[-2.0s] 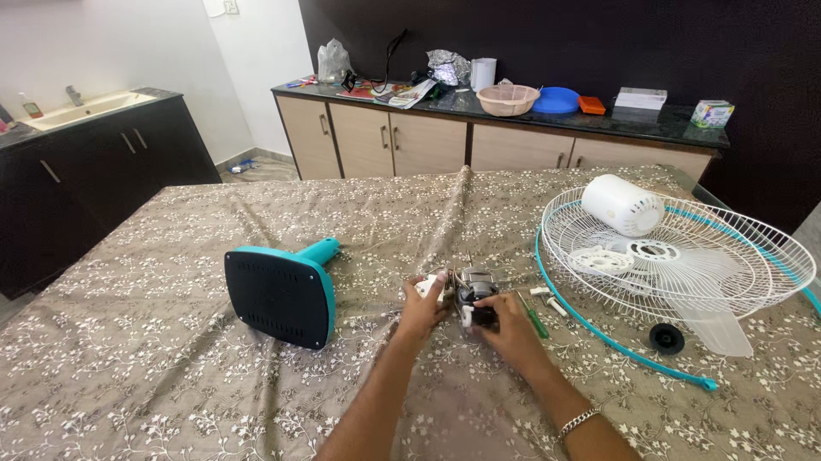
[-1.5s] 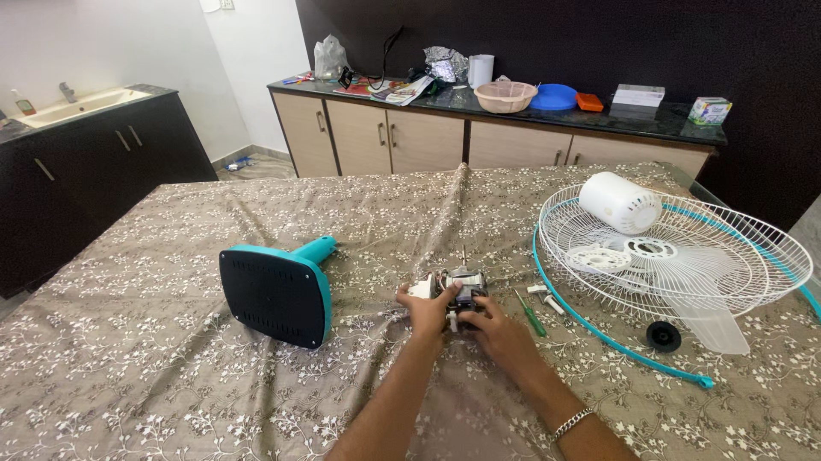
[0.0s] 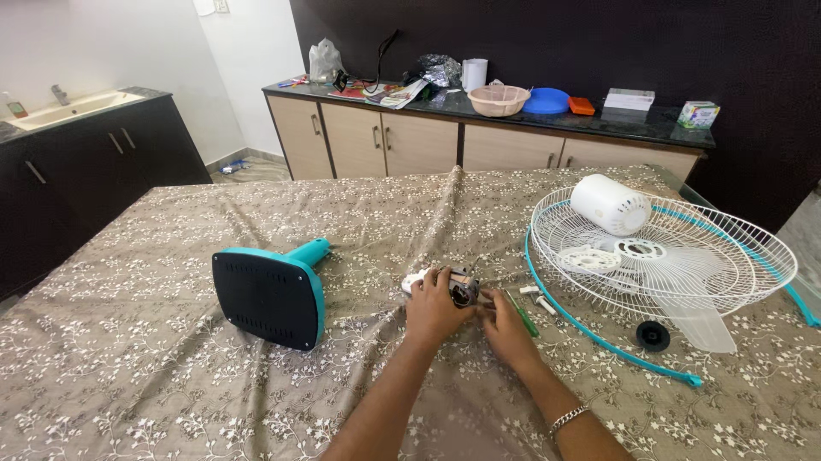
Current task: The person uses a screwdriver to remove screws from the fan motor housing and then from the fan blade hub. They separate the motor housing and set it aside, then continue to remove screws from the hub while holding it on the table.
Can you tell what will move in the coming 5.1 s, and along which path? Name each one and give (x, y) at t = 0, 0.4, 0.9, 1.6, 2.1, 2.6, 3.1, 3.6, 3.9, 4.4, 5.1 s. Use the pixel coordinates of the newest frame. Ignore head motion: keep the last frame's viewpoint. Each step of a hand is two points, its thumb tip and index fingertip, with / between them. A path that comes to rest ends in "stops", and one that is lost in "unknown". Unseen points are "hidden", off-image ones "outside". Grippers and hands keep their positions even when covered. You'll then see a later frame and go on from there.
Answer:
metal fan motor with white bracket: (455, 288) (460, 292) (458, 290) (458, 296) (464, 294) (460, 285) (466, 282) (461, 282) (463, 280) (466, 277) (474, 289)
left hand: (474, 312)/(444, 268) (456, 317)/(464, 269) (459, 323)/(441, 268) (452, 335)/(450, 289) (457, 327)/(467, 311) (450, 313)/(454, 293) (461, 302)/(464, 290) (449, 275)/(433, 253) (472, 291)/(446, 260) (465, 274)/(442, 271) (460, 287)/(467, 301)
right hand: (480, 309)/(483, 292) (486, 307)/(498, 285) (483, 313)/(498, 310) (496, 298)/(507, 299) (498, 299)/(506, 299) (480, 313)/(481, 292) (471, 311)/(477, 302) (477, 307)/(476, 294) (476, 307)/(472, 295) (468, 308)/(489, 280) (461, 318)/(489, 285)

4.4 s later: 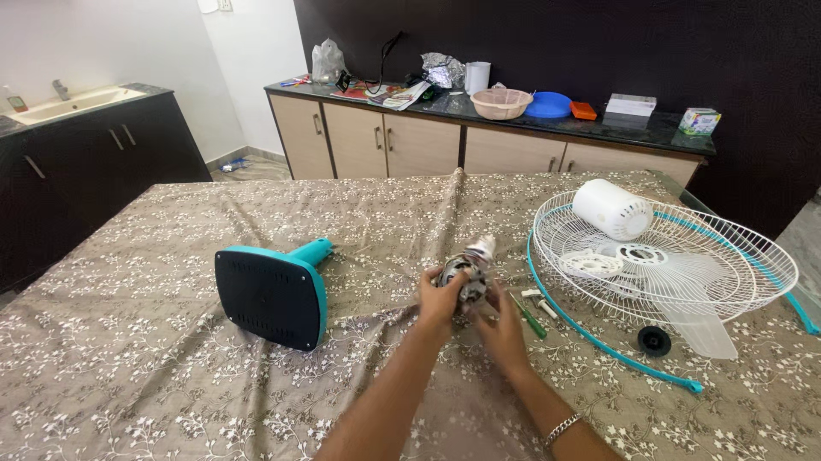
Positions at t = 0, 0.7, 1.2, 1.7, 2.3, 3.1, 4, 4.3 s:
metal fan motor with white bracket: (467, 278) (475, 289) (490, 289) (461, 308) (452, 311) (461, 299) (457, 293) (456, 289)
round white perforated motor cover: (591, 264) (591, 264) (591, 264) (591, 264) (591, 264) (591, 264) (588, 260) (592, 243)
left hand: (466, 274)/(443, 271) (462, 287)/(467, 301) (443, 307)/(420, 257) (438, 334)/(432, 280) (448, 342)/(431, 293) (450, 324)/(438, 282) stops
right hand: (468, 309)/(490, 281) (461, 318)/(490, 286) (479, 311)/(509, 286) (459, 336)/(482, 291) (453, 341)/(472, 283) (495, 303)/(497, 288) (600, 277)/(595, 270) (596, 250)/(604, 243)

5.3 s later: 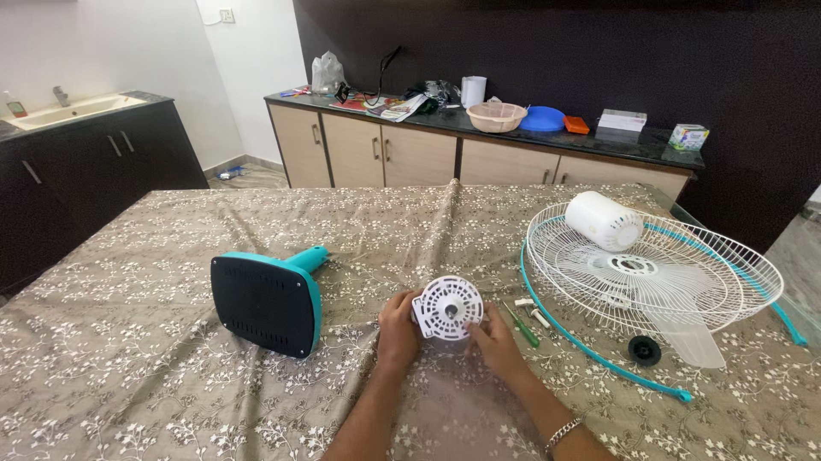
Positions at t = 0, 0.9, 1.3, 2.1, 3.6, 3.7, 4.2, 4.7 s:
left hand: (421, 313)/(422, 290) (437, 327)/(436, 290) (449, 327)/(438, 292) (450, 327)/(448, 308) (450, 320)/(445, 311) stops
right hand: (469, 326)/(471, 313) (456, 321)/(454, 309) (453, 324)/(453, 313) (453, 329)/(451, 323) (448, 347)/(481, 289) (451, 339)/(477, 287) (450, 344)/(465, 293) (449, 343)/(460, 296)

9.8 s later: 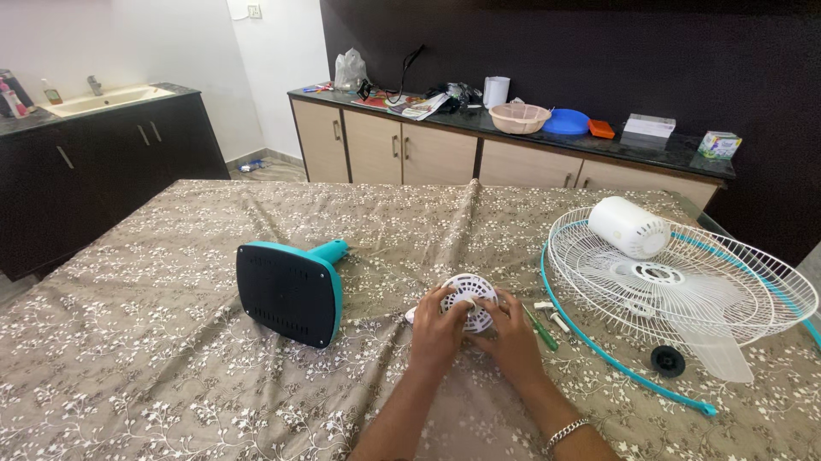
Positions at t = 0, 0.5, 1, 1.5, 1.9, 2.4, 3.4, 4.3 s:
right hand: (469, 338)/(478, 298) (467, 338)/(481, 303) (466, 337)/(482, 296) (468, 338)/(478, 300) (464, 339)/(480, 299) (478, 325)/(509, 293) (562, 315)/(567, 313) (561, 339)/(566, 335)

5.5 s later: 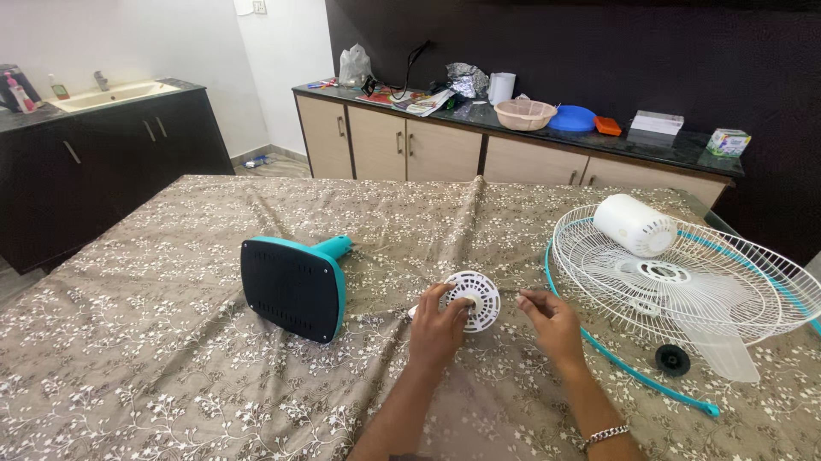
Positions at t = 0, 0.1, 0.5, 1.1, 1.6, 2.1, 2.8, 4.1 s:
small screw: (518, 292) (515, 295) (487, 300) (486, 302) (487, 301) (471, 291) hidden hidden
right hand: (522, 300)/(521, 293) (517, 299)/(516, 291) (496, 309)/(489, 300) (492, 310)/(488, 303) (493, 309)/(490, 300) (470, 293)/(472, 290) (466, 289)/(470, 285) (468, 291)/(464, 287)

